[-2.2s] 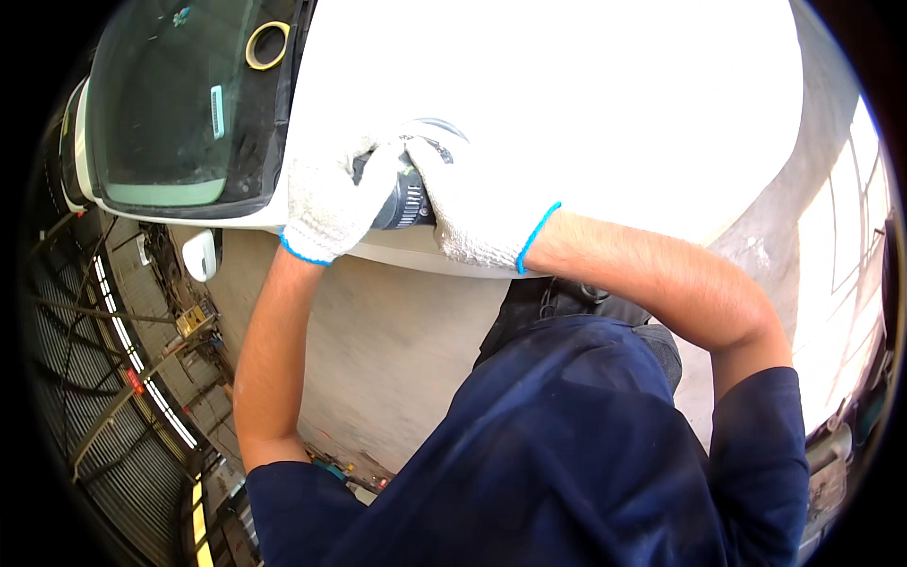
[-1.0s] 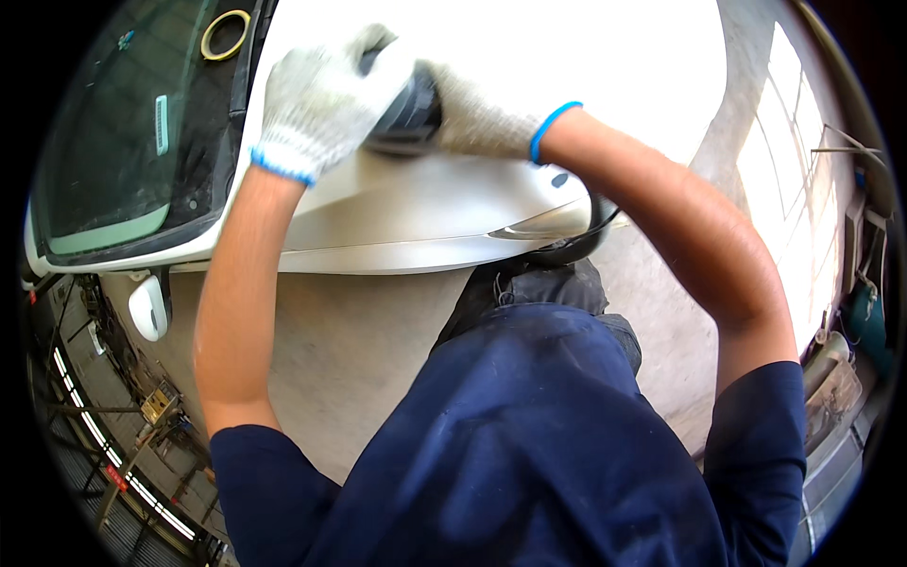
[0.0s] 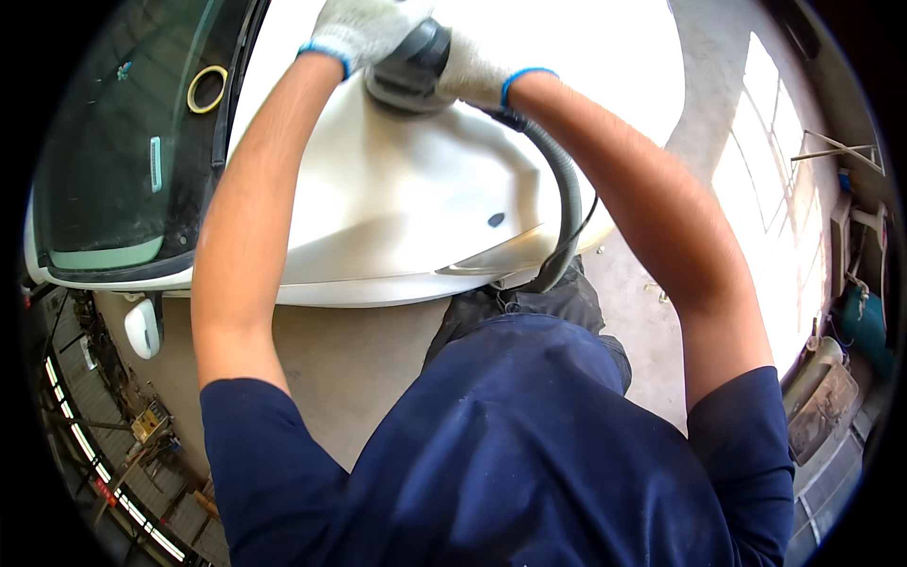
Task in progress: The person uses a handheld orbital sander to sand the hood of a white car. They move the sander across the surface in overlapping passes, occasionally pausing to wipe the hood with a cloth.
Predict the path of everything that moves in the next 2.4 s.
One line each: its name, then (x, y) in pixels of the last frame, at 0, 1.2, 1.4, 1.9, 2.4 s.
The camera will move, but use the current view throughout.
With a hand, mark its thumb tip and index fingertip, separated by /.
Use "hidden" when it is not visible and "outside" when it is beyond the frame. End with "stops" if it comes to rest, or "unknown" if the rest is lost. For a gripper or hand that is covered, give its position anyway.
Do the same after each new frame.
black and grey orbital sander: (414, 62) (502, 43) (521, 58) (555, 49) (625, 109)
grey ribbed vacuum hose: (570, 206) (667, 194) (675, 190) (682, 179) (676, 194)
left hand: (430, 9)/(413, 12) (501, 2)/(491, 9) (522, 16)/(504, 22) (560, 12)/(536, 7) (636, 73)/(622, 64)
right hand: (427, 91)/(422, 64) (526, 68)/(514, 46) (539, 73)/(527, 52) (568, 70)/(549, 40) (617, 123)/(605, 91)

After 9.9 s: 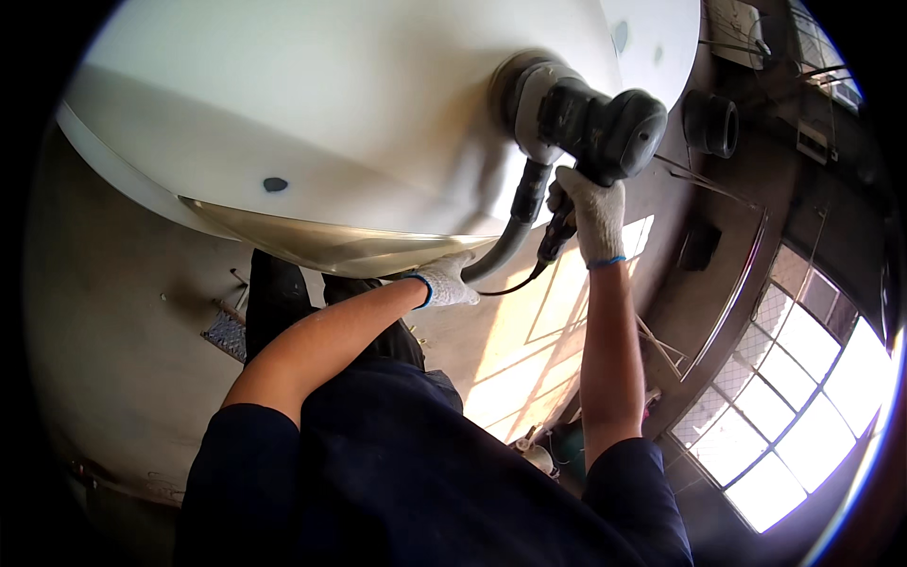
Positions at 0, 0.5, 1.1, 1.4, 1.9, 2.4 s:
black and grey orbital sander: (578, 120) (506, 114) (453, 67) (454, 26) outside outside
grey ribbed vacuum hose: (499, 254) (453, 270) (283, 318) (234, 325) (246, 271) (262, 206)
left hand: (476, 301)/(469, 254) (427, 322)/(436, 286) (203, 302)/(200, 292) (191, 322)/(184, 301) (186, 253)/(196, 222) (188, 234)/(201, 221)
right hand: (559, 173)/(559, 182) (481, 174)/(490, 171) (429, 136)/(443, 130) (438, 95)/(449, 99) (394, 57)/(410, 58) outside

